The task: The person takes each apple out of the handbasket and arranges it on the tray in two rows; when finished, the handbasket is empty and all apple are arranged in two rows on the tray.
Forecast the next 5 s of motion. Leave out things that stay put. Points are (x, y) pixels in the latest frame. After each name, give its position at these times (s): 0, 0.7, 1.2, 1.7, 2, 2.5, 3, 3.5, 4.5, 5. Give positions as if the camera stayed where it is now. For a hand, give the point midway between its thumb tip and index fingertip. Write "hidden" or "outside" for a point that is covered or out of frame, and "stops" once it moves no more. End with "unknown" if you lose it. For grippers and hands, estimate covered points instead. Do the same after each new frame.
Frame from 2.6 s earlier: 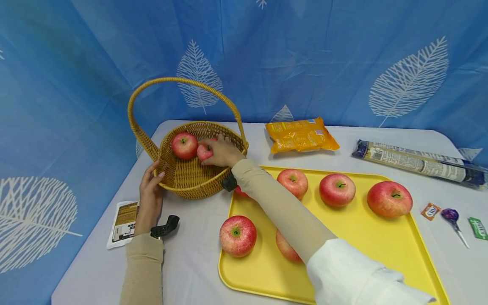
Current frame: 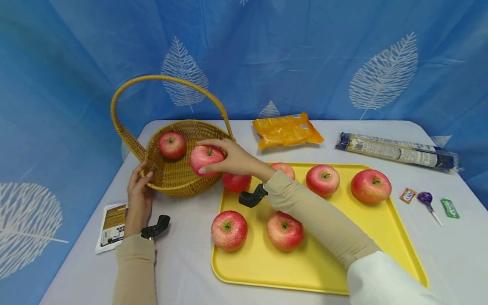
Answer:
red apple: (207, 160) (257, 167) (294, 183) (324, 207) (339, 223) (339, 231) (337, 231) stops
right hand: (200, 156) (252, 165) (288, 183) (321, 211) (334, 228) (335, 237) (333, 236) (334, 231) (338, 221) (336, 213)

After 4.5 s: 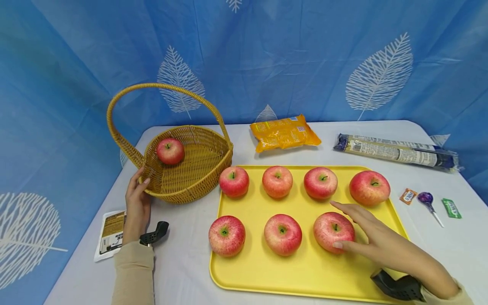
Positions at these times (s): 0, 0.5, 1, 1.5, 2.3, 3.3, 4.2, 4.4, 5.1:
right hand: (336, 224) (334, 216) (310, 215) (279, 203) (235, 190) (190, 161) (178, 160) (174, 161) (157, 156)

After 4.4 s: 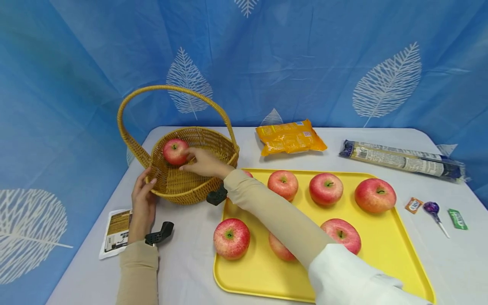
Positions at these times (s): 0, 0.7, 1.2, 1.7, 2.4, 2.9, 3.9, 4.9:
right hand: (180, 161) (164, 155) (170, 147) (174, 143) (180, 148) (172, 152) (176, 154) (176, 149)

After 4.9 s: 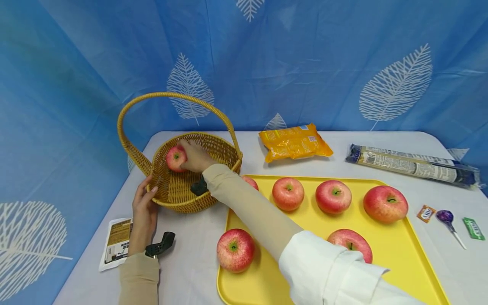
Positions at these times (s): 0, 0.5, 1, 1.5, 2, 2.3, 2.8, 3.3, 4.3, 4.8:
red apple: (177, 159) (179, 160) (180, 162) (182, 165) (184, 166) (184, 167) (181, 169) (176, 173) (198, 180) (236, 177)
right hand: (177, 155) (178, 155) (175, 159) (174, 162) (176, 162) (176, 163) (172, 164) (168, 170) (191, 176) (229, 174)

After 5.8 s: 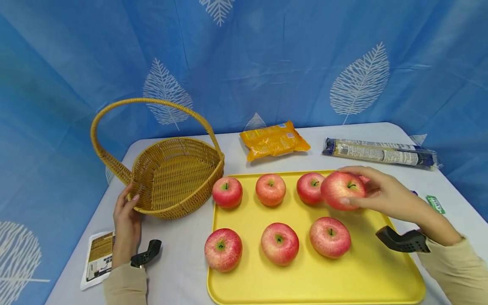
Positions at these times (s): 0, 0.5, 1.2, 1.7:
red apple: (342, 191) (383, 227) (382, 239) (381, 240)
right hand: (346, 186) (385, 222) (381, 233) (378, 235)

